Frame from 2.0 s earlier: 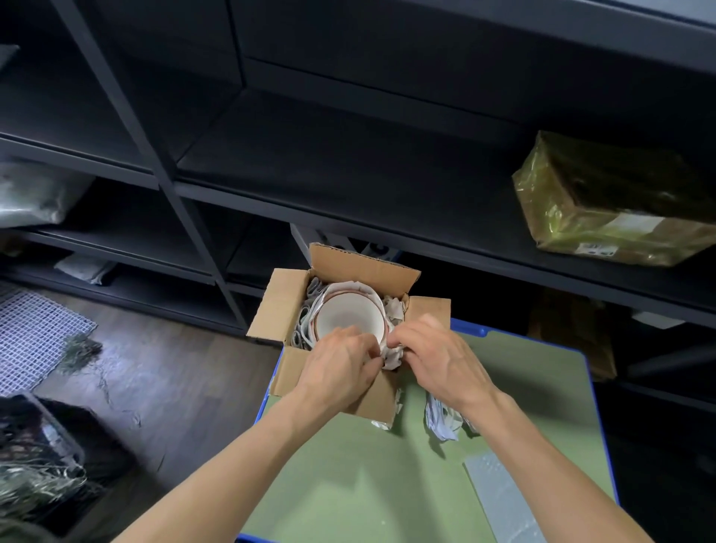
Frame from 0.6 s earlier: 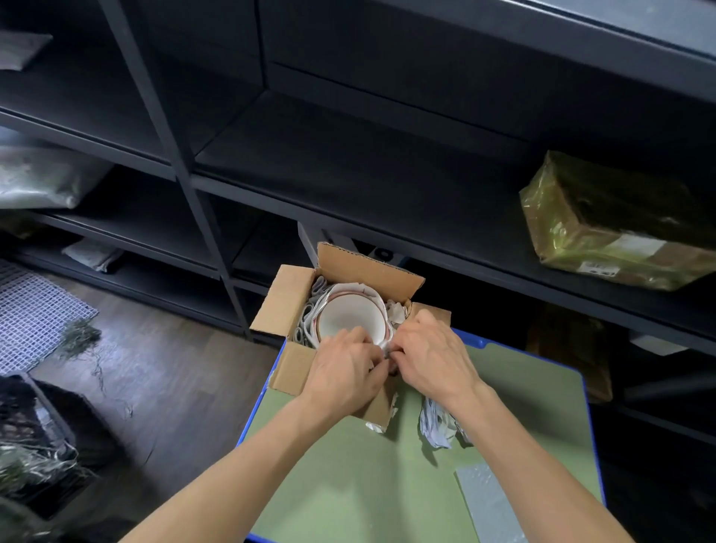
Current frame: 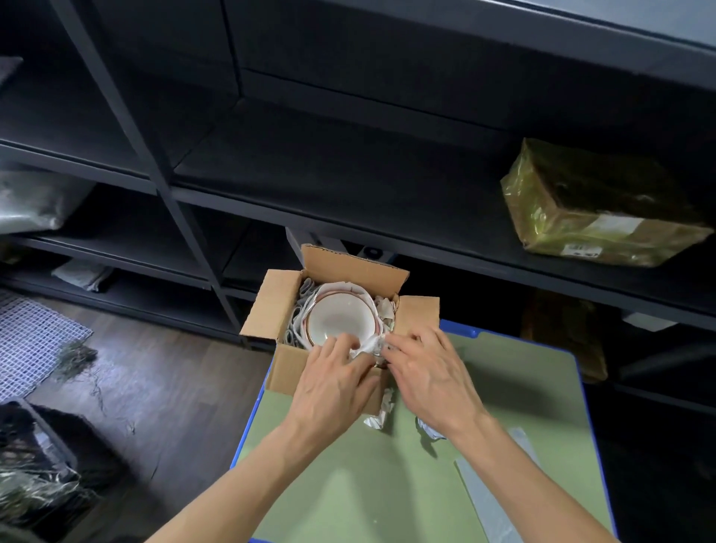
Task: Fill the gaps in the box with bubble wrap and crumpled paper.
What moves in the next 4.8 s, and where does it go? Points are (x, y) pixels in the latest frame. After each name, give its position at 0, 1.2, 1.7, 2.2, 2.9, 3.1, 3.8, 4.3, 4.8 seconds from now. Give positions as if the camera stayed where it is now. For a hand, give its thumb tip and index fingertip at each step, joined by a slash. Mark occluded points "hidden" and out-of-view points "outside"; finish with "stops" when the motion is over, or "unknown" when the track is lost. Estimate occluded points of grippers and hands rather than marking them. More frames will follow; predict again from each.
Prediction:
crumpled white paper wad: (380, 411) (380, 411) (380, 411) (380, 411) (385, 413) (404, 439) (431, 430) (351, 343) (318, 283)
left hand: (372, 371)/(365, 369) (377, 370)/(377, 367) (380, 376)/(381, 370) (421, 442)/(423, 445) (387, 453)/(388, 432) (387, 437)/(388, 441) (428, 435)/(429, 429) (339, 339)/(341, 335) (310, 309)/(301, 299)
right hand: (395, 363)/(388, 361) (388, 356)/(382, 360) (413, 373)/(395, 364) (456, 405)/(443, 398) (426, 448)/(409, 427) (421, 452)/(409, 419) (433, 434)/(427, 417) (352, 355)/(344, 327) (338, 285)/(330, 270)

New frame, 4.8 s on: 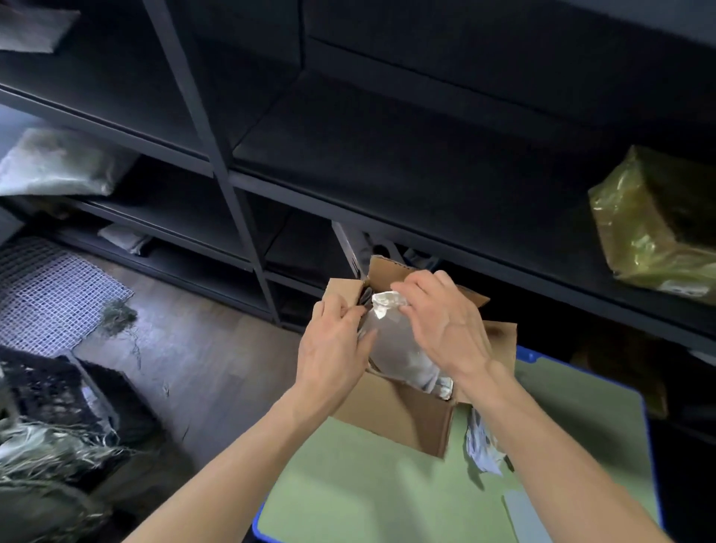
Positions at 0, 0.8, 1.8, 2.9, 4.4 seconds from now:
crumpled white paper wad: (387, 302) (375, 302) stops
left hand: (375, 328)/(364, 314) (353, 330)/(362, 331) (362, 338)/(370, 312) (423, 400)/(417, 414) (489, 507)/(497, 474)
right hand: (407, 305)/(400, 287) (392, 302)/(371, 290) (398, 333)/(378, 302) (458, 401)/(439, 387) (523, 504)/(509, 487)

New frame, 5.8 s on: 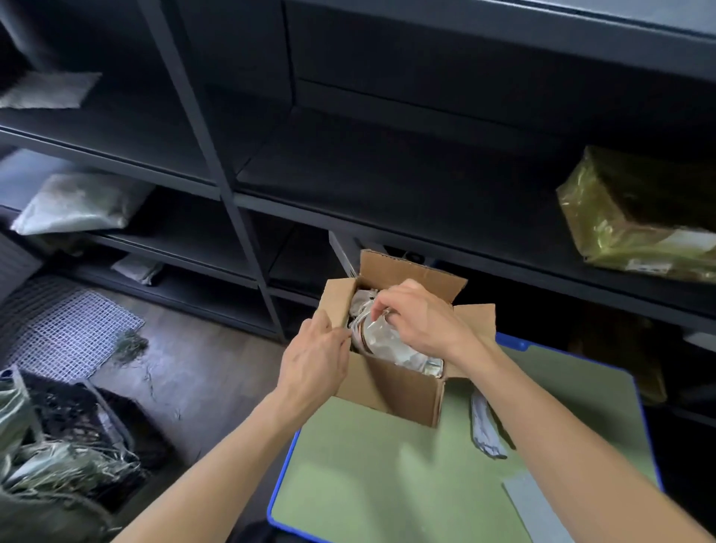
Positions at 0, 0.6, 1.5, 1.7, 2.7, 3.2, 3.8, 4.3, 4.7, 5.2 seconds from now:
crumpled off-white paper wad: (378, 328) (355, 329) (353, 331) (354, 335) (349, 334) (348, 336) (348, 341) (352, 344) (356, 336) (356, 336)
left hand: (344, 334)/(346, 340) (334, 327)/(338, 336) (345, 322)/(352, 311) (343, 319)/(346, 313) (352, 313)/(359, 304) (349, 306)/(356, 311) (343, 319)/(350, 314) (344, 332)/(342, 321) (342, 325)/(343, 326) (367, 354)/(363, 357)
right hand: (392, 314)/(376, 319) (362, 313)/(341, 324) (357, 324)/(355, 316) (362, 339)/(353, 322) (363, 334)/(356, 327) (352, 335)/(356, 322) (354, 332)/(356, 328) (370, 348)/(366, 343) (376, 363)/(372, 358) (416, 387)/(412, 384)

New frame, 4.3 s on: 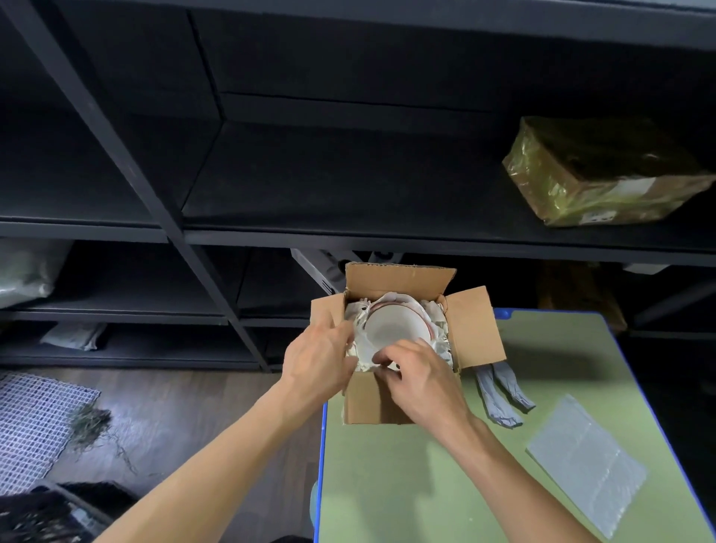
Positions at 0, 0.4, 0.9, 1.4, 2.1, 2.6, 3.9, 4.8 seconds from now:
twisted bluish-white paper strip: (509, 383) (509, 383) (509, 383) (509, 383) (513, 366) (540, 360) (461, 325) (443, 337)
left hand: (348, 352)/(343, 341) (345, 346)/(346, 346) (381, 369)/(378, 374) (503, 403)/(497, 404) (514, 392)/(505, 376) (545, 396)/(552, 370) (446, 319)/(450, 310) (435, 309)/(441, 310)
right hand: (381, 362)/(374, 357) (392, 375)/(386, 372) (438, 389)/(434, 387) (507, 412)/(500, 403) (523, 393)/(525, 380) (559, 385)/(553, 372) (481, 338)/(472, 331) (455, 345)/(456, 332)

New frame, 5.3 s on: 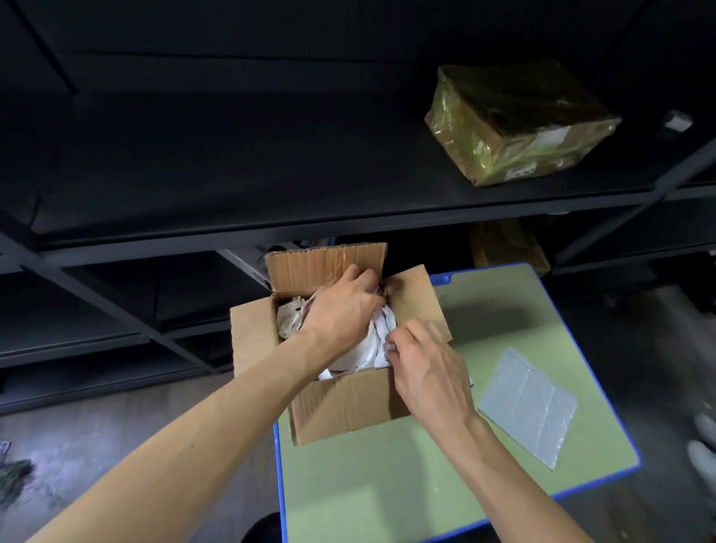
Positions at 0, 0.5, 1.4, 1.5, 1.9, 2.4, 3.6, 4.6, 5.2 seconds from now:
twisted bluish-white paper strip: (473, 359) (473, 359) (473, 359) (473, 359) (473, 359) (473, 359) (473, 359) (454, 377) (498, 364)
left hand: (366, 305)/(373, 308) (395, 337)/(384, 289) (387, 339)/(383, 293) (386, 338)/(383, 290) (390, 348)/(378, 291) (383, 348)/(379, 292) (439, 379)/(429, 386) (454, 403)/(452, 362) (501, 386)/(486, 378)
right hand: (397, 351)/(400, 354) (384, 370)/(394, 376) (369, 370)/(366, 355) (372, 373)/(361, 352) (401, 354)/(401, 363) (399, 353)/(390, 352) (454, 384)/(458, 392) (479, 389)/(471, 381) (507, 369)/(497, 358)

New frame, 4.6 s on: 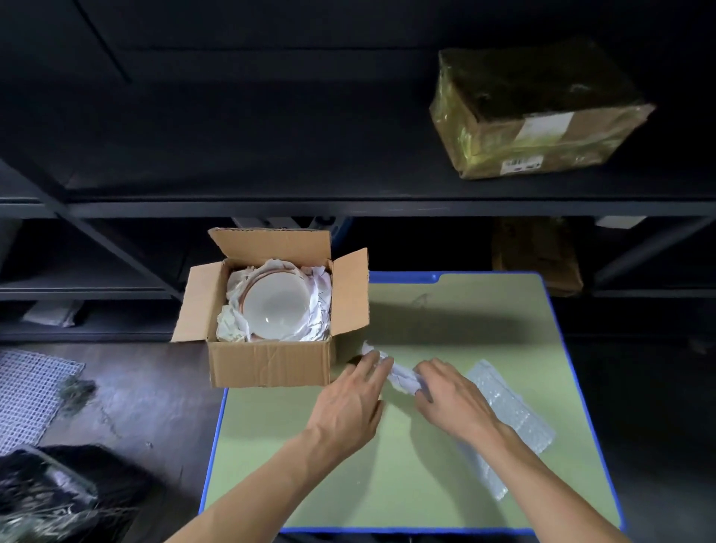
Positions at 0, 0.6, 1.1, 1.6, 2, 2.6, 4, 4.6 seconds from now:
twisted bluish-white paper strip: (397, 373) (414, 360) (314, 319) (237, 301) (224, 302) (234, 315) (235, 297) (240, 304)
left hand: (381, 396)/(390, 355) (402, 380)/(396, 371) (302, 338)/(306, 329) (219, 328)/(223, 313) (218, 314)/(206, 313) (223, 319)/(218, 295) (242, 325)/(238, 269) (238, 303)/(249, 261)
right hand: (423, 391)/(419, 381) (417, 365)/(407, 352) (326, 317)/(314, 293) (248, 267)/(239, 268) (222, 270)/(217, 272) (255, 287)/(232, 277) (225, 330)/(237, 322) (214, 343)/(233, 342)

